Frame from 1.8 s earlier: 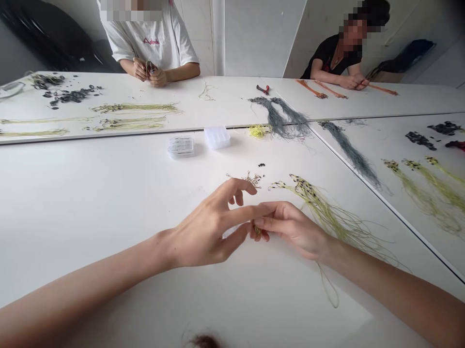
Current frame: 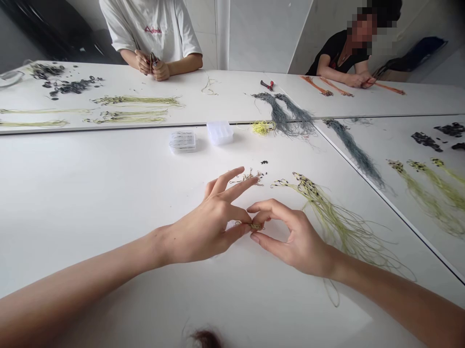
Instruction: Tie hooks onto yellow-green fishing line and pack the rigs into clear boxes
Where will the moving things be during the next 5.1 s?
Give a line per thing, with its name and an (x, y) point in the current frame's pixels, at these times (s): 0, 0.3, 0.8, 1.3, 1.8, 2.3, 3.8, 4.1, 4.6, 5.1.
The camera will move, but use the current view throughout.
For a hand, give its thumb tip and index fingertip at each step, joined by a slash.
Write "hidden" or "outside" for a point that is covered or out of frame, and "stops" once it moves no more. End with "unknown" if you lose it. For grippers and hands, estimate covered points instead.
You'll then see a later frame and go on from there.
coiled yellow-green fishing rig: (256, 225) (253, 221) (246, 228) (210, 224) hidden hidden hidden hidden hidden hidden
open clear compartment box: (219, 238) (219, 238) (230, 232) (203, 237) (202, 235) (207, 235) (215, 235) stops
left hand: (248, 226)/(257, 231) (249, 222)/(252, 230) (251, 230)/(248, 238) (207, 227)/(212, 234) (199, 237)/(204, 240) (202, 241)/(209, 246) (217, 234)/(208, 256) (216, 233)/(208, 255) stops
right hand: (257, 236)/(250, 217) (261, 226)/(247, 221) (264, 226)/(255, 232) (216, 222)/(212, 228) (213, 232)/(206, 236) (220, 236)/(213, 242) (234, 236)/(223, 243) (232, 232)/(225, 245) stops

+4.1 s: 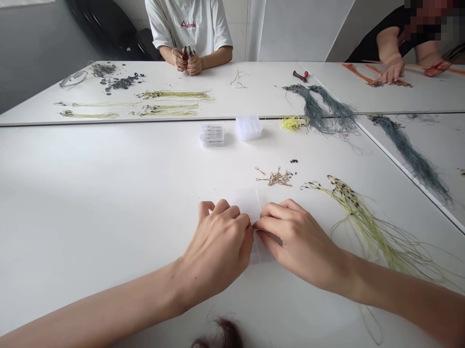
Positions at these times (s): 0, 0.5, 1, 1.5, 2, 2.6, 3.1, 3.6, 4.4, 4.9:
left hand: (250, 227)/(242, 246) (249, 226)/(240, 247) (247, 226)/(239, 247) (249, 223)/(247, 235) (248, 218)/(251, 225) (250, 216)/(252, 225) (251, 217)/(253, 226) (248, 218)/(255, 223) (235, 212)/(237, 220) (240, 229)/(255, 221)
right hand: (265, 228)/(258, 239) (265, 227)/(259, 237) (264, 225)/(258, 237) (267, 226)/(263, 237) (267, 224)/(262, 233) (266, 219)/(261, 229) (266, 218)/(260, 229) (265, 219)/(264, 231) stops

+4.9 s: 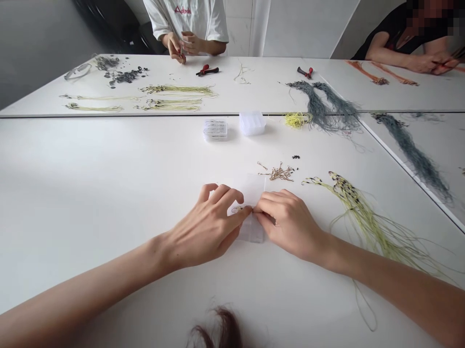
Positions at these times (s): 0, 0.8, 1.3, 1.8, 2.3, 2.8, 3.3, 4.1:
coiled yellow-green fishing rig: (243, 210) (243, 209) (242, 209) (240, 211) (240, 213) (250, 210) (261, 200) (261, 200)
left hand: (238, 219)/(253, 212) (241, 225)/(252, 214) (240, 225)/(252, 214) (241, 232)/(254, 214) (241, 232)/(255, 214) (240, 240)/(254, 206) (240, 225)/(255, 199) (240, 218)/(255, 195)
right hand: (261, 210)/(263, 223) (267, 212)/(264, 220) (268, 217)/(269, 228) (265, 215)/(262, 221) (264, 219)/(265, 226) (263, 216)/(261, 217) (324, 161)/(320, 170) (366, 174)/(362, 178)

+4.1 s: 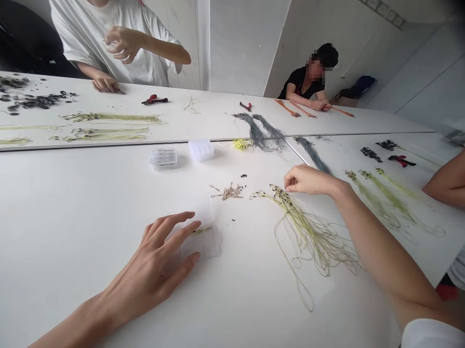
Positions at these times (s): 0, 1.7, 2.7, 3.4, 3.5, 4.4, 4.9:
yellow-green line with hook: hidden (400, 173) (240, 200) (219, 202) (218, 203) (308, 254) (263, 246)
left hand: (190, 254)/(203, 226) (193, 239)/(208, 221) (215, 186)/(211, 193) (209, 181)/(206, 188) (209, 181)/(203, 189) (227, 220)/(227, 232) (233, 207)/(237, 216)
right hand: (290, 189)/(289, 192) (403, 159)/(362, 176) (248, 186)/(247, 186) (238, 194)/(236, 194) (237, 196)/(236, 197) (333, 263)/(324, 267) (291, 277)/(286, 274)

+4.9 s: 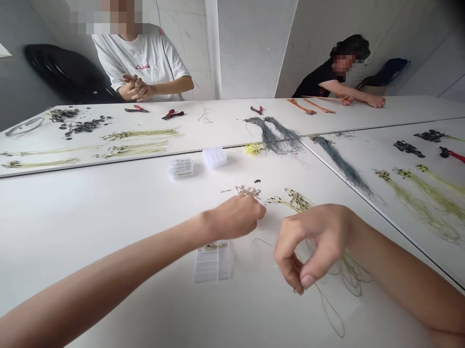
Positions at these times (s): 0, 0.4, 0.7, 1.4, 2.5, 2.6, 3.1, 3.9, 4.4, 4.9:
yellow-green line with hook: (280, 259) (258, 245) (255, 220) (255, 216) (238, 224) (238, 226) (242, 222) (242, 217) (240, 223) (242, 220)
left hand: (248, 214)/(252, 223) (248, 178)/(255, 180) (230, 199)/(234, 201) (231, 202)/(237, 204) (231, 217)/(237, 215) (232, 219)/(239, 219) (230, 221)/(237, 222) (230, 219)/(236, 220) (235, 227)/(240, 230) (239, 222)/(242, 229)
right hand: (313, 297)/(307, 292) (278, 277)/(273, 274) (269, 232)/(268, 238) (260, 218)/(258, 220) (243, 228)/(242, 228) (242, 231)/(241, 233) (245, 224)/(242, 225) (245, 217)/(242, 219) (242, 221)/(240, 223) (242, 223)/(242, 225)

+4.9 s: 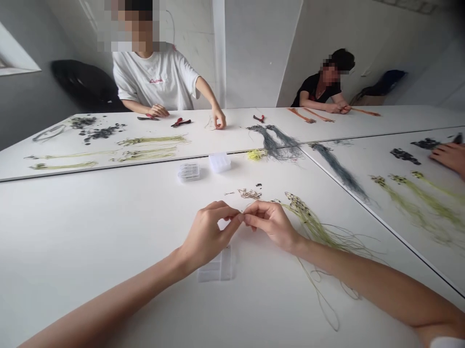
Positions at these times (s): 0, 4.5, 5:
yellow-green line with hook: (244, 217) (257, 316) (258, 307)
small metal swivel: (243, 214) (245, 344) (245, 340)
left hand: (241, 218)/(244, 224) (242, 344)/outside (244, 339)/outside

